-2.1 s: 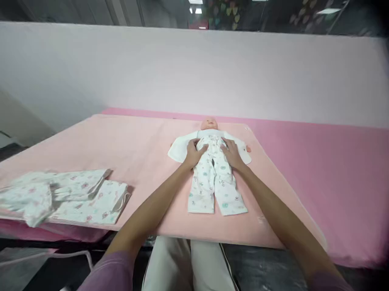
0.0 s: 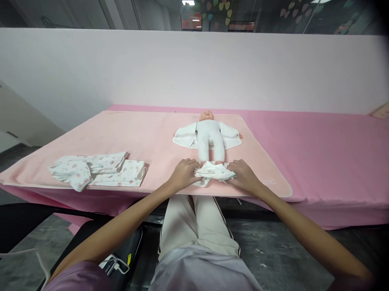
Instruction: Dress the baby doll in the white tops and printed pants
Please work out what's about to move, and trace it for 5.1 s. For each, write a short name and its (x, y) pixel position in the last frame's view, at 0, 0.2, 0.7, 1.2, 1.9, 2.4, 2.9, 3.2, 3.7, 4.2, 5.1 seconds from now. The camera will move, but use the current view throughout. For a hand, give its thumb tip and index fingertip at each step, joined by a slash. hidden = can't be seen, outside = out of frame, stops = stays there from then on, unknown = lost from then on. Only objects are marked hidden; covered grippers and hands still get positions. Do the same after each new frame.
white baby pants with teal print: (215, 171) (219, 188) (231, 119) (225, 132) (210, 120) (154, 134) (123, 141) (110, 144) stops
white baby top with teal print: (190, 136) (190, 136) (190, 136) (190, 136) (190, 136) (190, 136) (190, 136) (190, 136) (180, 138) (179, 140) (201, 141)
left hand: (205, 177)/(199, 173) (208, 190)/(198, 187) (215, 118)/(204, 100) (214, 103)/(199, 95) (226, 91)/(219, 85) unknown
right hand: (222, 177)/(230, 177) (226, 192)/(238, 192) (258, 129)/(260, 109) (251, 102)/(268, 96) (229, 105)/(222, 89) (246, 134)/(246, 136) (224, 145)/(225, 148) (211, 139)/(210, 135) (200, 131)/(200, 124) (195, 134)/(194, 128) (208, 124)/(208, 117)

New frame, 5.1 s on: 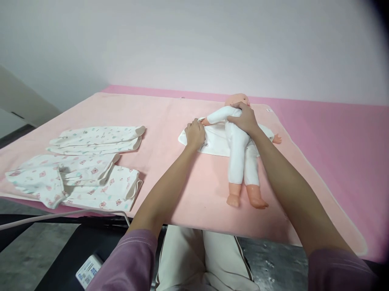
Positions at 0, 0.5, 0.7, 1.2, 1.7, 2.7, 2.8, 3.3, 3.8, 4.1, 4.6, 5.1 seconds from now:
baby doll with white cloth body: (238, 129) (239, 130) (232, 130) (233, 129) (231, 132) (226, 132) (224, 130) (222, 131) (220, 131) (219, 130) (225, 132) (225, 129)
white baby top with teal print: (216, 140) (217, 140) (213, 142) (214, 144) (203, 137) (248, 142) (247, 142) (245, 141) (236, 137) (241, 137) (249, 141) (222, 135)
left hand: (198, 122)/(203, 123) (205, 124)/(204, 126) (208, 125)/(204, 124) (215, 125)/(218, 127) (249, 130)/(246, 123) (243, 124)/(239, 113) (241, 121)/(237, 111) (236, 121)/(234, 111) unknown
right hand: (229, 118)/(230, 108) (229, 118)/(232, 109) (218, 120)/(218, 112) (249, 127)/(245, 122) (249, 126)/(246, 123) (258, 131)/(252, 124) (259, 132)/(253, 126) (258, 131)/(254, 124) (258, 132)/(254, 126) (260, 127)/(261, 120) (267, 122)/(263, 119) (247, 125)/(252, 124)

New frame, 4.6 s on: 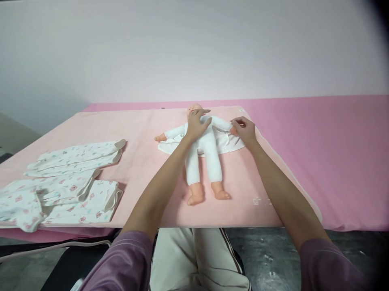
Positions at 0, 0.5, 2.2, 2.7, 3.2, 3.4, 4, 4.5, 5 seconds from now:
baby doll with white cloth body: (200, 136) (200, 133) (317, 131) (319, 134) stops
white baby top with teal print: (222, 141) (199, 139) (199, 139) (199, 139) (203, 140) (202, 139) (203, 185) (204, 182) (200, 164)
left hand: (209, 121)/(209, 113) (183, 133)/(175, 131) (273, 127)/(266, 124) (213, 162)/(214, 161) (178, 150)/(172, 154) (172, 150)/(168, 154) (176, 231)/(184, 236) (179, 162)/(186, 160) (186, 141)/(182, 133)
right hand: (234, 123)/(232, 120) (219, 127)/(224, 125) unknown

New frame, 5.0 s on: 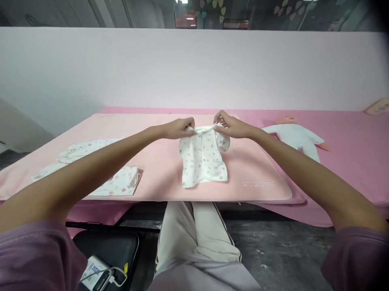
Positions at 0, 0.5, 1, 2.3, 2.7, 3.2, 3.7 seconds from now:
white baby top with teal print: (203, 155) (204, 128) (199, 132) (196, 147) (201, 138) (194, 141) (197, 141)
left hand: (195, 135)/(191, 130) (191, 99)/(185, 101) (186, 119)/(184, 115) (183, 128)/(168, 131) (180, 103)/(175, 114) (186, 104)/(165, 115) (191, 100)/(186, 119)
right hand: (214, 130)/(215, 124) (225, 100)/(228, 96) (223, 93)/(229, 100) (215, 140)/(225, 137) (208, 137)/(218, 137) (210, 125)/(218, 130) (201, 121)/(211, 122)

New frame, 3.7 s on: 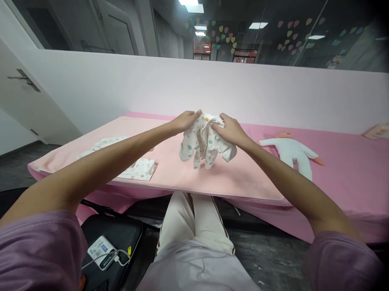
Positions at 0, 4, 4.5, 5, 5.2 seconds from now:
white baby top with teal print: (205, 141) (117, 145) stops
right hand: (211, 125)/(218, 126) (193, 220)/(189, 217) (193, 222)/(190, 222) stops

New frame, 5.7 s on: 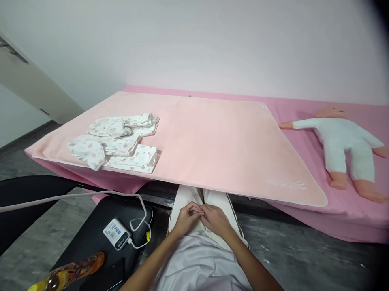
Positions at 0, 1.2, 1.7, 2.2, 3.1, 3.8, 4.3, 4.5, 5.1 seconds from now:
white baby top with pink print: (104, 149) (104, 149) hidden hidden (244, 276) (252, 199) (228, 144) stops
right hand: (203, 215)/(200, 213) (202, 214)/(199, 215) (202, 214)/(200, 216) (202, 214)/(199, 216) (240, 245)/(236, 204) (303, 196)/(288, 183) (249, 130)/(256, 126) (246, 145)/(249, 132) (250, 138)/(247, 137)

